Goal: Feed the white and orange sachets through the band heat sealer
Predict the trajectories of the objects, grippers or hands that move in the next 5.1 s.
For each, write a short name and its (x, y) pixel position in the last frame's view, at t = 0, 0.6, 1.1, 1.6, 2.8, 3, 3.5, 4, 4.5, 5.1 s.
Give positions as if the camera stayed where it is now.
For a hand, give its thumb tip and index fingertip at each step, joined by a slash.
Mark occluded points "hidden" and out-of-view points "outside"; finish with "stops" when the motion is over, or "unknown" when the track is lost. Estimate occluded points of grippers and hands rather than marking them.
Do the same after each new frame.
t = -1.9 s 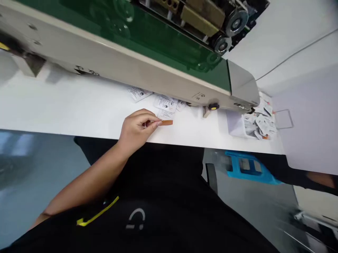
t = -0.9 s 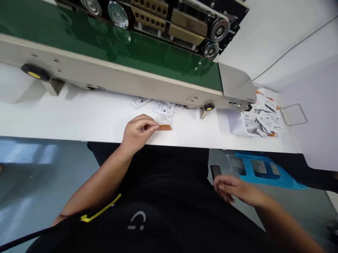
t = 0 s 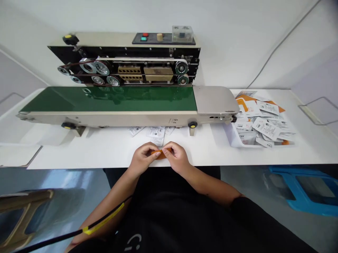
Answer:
orange sachet: (160, 154) (156, 154) (155, 154) (156, 157) (157, 154) (156, 154) (159, 155) (159, 153) (153, 150) (182, 113)
left hand: (161, 152)/(159, 152) (157, 152)/(156, 153) (155, 153)/(152, 155) (156, 154)/(152, 158) (159, 154)/(156, 156) (159, 154)/(156, 156) (160, 154)/(158, 155) (155, 151)/(154, 155) (148, 147)/(147, 149) (145, 149)/(151, 144)
right hand: (163, 150)/(163, 152) (159, 151)/(159, 153) (158, 153)/(157, 154) (158, 153)/(158, 157) (161, 153)/(160, 155) (161, 153)/(160, 155) (162, 153)/(161, 156) (160, 155)/(158, 155) (160, 154)/(159, 154) (191, 121)/(191, 118)

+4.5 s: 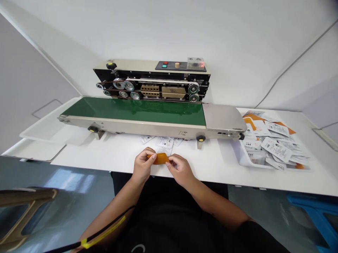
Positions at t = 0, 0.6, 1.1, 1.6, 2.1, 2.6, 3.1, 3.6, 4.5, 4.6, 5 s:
orange sachet: (161, 159) (191, 126) (202, 110) (207, 103) (201, 98) (192, 98) (176, 97) (157, 95) (116, 96) stops
left hand: (156, 155)/(155, 158) (154, 157)/(160, 153) (160, 158)/(163, 156) (160, 158)/(163, 158) (161, 160)/(164, 160) (161, 161)/(164, 162) (161, 164)/(164, 165) (160, 166)/(164, 169) (163, 165)/(166, 169) (163, 165)/(166, 168) (165, 162)/(167, 165)
right hand: (167, 164)/(166, 164) (200, 134)/(200, 131) (213, 117)/(213, 114) (215, 109)/(217, 105) (208, 105)/(211, 100) (201, 104)/(206, 98) (184, 102)/(190, 99) (165, 98)/(170, 97) (176, 161)/(183, 167) (175, 161)/(182, 167) (172, 162)/(171, 158)

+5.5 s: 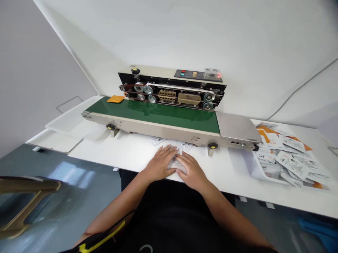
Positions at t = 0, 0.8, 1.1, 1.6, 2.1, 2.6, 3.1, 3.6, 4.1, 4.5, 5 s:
white printed sachet: (175, 162) (175, 159) (179, 166) (178, 163) (176, 159) (227, 105) (209, 106) (189, 103) stops
white printed sachet: (177, 147) (177, 147) (177, 147) (177, 147) (177, 147) (177, 147) (177, 147) (176, 159) (184, 169) (180, 171) (222, 109)
left hand: (175, 169)/(178, 151) (165, 158)/(168, 157) (176, 168)/(176, 168) (172, 163)/(172, 159) (168, 161)/(164, 161) (172, 169)/(175, 164) (172, 170)/(175, 166) (166, 162)/(167, 161) (174, 169)/(176, 163) (174, 170)/(172, 167) (172, 170)/(173, 164)
right hand: (177, 169)/(174, 157) (183, 165)/(182, 153) (184, 165)/(181, 166) (186, 165)/(185, 159) (180, 166)/(180, 160) (231, 110)/(237, 101) (214, 106)/(220, 101) (169, 185)/(167, 161) (184, 168)/(182, 163) (187, 173)/(184, 170) (227, 116)/(227, 113)

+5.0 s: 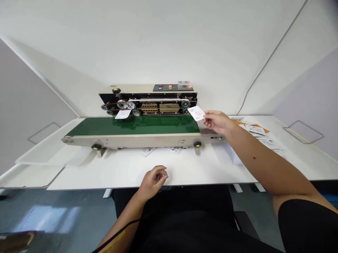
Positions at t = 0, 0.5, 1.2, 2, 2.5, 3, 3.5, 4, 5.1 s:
white printed sachet: (197, 113) (183, 113) (160, 114) (160, 114) (160, 114) (160, 114) (160, 114) hidden hidden
white printed sachet: (176, 150) (176, 150) (175, 149) (171, 174) (170, 162) (176, 162) (173, 167) (178, 144) (174, 115)
left hand: (165, 176)/(166, 170) (165, 179)/(166, 177) (167, 178)/(168, 178) (174, 178)/(173, 161) (162, 169)/(167, 155) (169, 169)/(165, 153) (164, 170)/(165, 165) (166, 173)/(166, 166) (168, 175)/(167, 166)
right hand: (202, 118)/(202, 115) (190, 114)/(191, 112) (167, 160)/(166, 148) (175, 176)/(166, 171) (173, 172)/(170, 160) (180, 164)/(179, 156) (177, 168)/(177, 160) (180, 148)/(179, 148) (189, 122)/(188, 116)

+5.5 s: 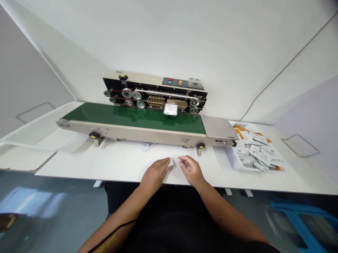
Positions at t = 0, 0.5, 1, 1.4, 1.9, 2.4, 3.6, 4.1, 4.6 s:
white printed sachet: (169, 163) (171, 165) (170, 174) (171, 175) (211, 109) (192, 111) (84, 103) stops
white printed sachet: (148, 146) (148, 146) (148, 146) (148, 146) (148, 146) (148, 146) (145, 144) (185, 176) (174, 171)
left hand: (168, 168)/(172, 162) (165, 168)/(164, 167) (167, 169)/(166, 167) (167, 170)/(161, 168) (165, 170)/(164, 164) (166, 173)/(165, 173) (159, 151)/(155, 142) (179, 191)/(188, 180) (171, 172)/(175, 167)
right hand: (180, 164)/(176, 160) (172, 169)/(170, 167) (174, 168)/(168, 167) (177, 171)/(175, 172) (213, 113)/(216, 112) (195, 115)/(196, 113) (175, 179)/(171, 180) (185, 164)/(181, 162) (175, 174)/(173, 175)

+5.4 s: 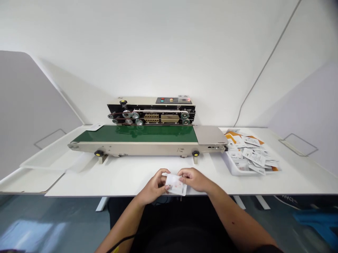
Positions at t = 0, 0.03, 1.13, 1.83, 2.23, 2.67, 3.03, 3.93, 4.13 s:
white printed sachet: (176, 185) (178, 181) (125, 125) stops
white printed sachet: hidden hidden hidden hidden hidden (162, 194) (172, 185) (198, 126) (196, 124)
left hand: (170, 185)/(169, 174) (169, 185)/(169, 173) (165, 186)/(169, 175) (171, 198)/(166, 201) (171, 198)/(168, 201) (162, 190)/(164, 187) (170, 190)/(171, 176) (168, 185)/(168, 176) (168, 189)/(170, 180)
right hand: (179, 179)/(178, 180) (181, 177)/(180, 178) (193, 127)/(196, 120) (156, 158)/(162, 157) (156, 160)/(160, 156) (171, 200)/(163, 191) (176, 183)/(173, 181) (204, 130)/(202, 125) (199, 125)/(199, 120)

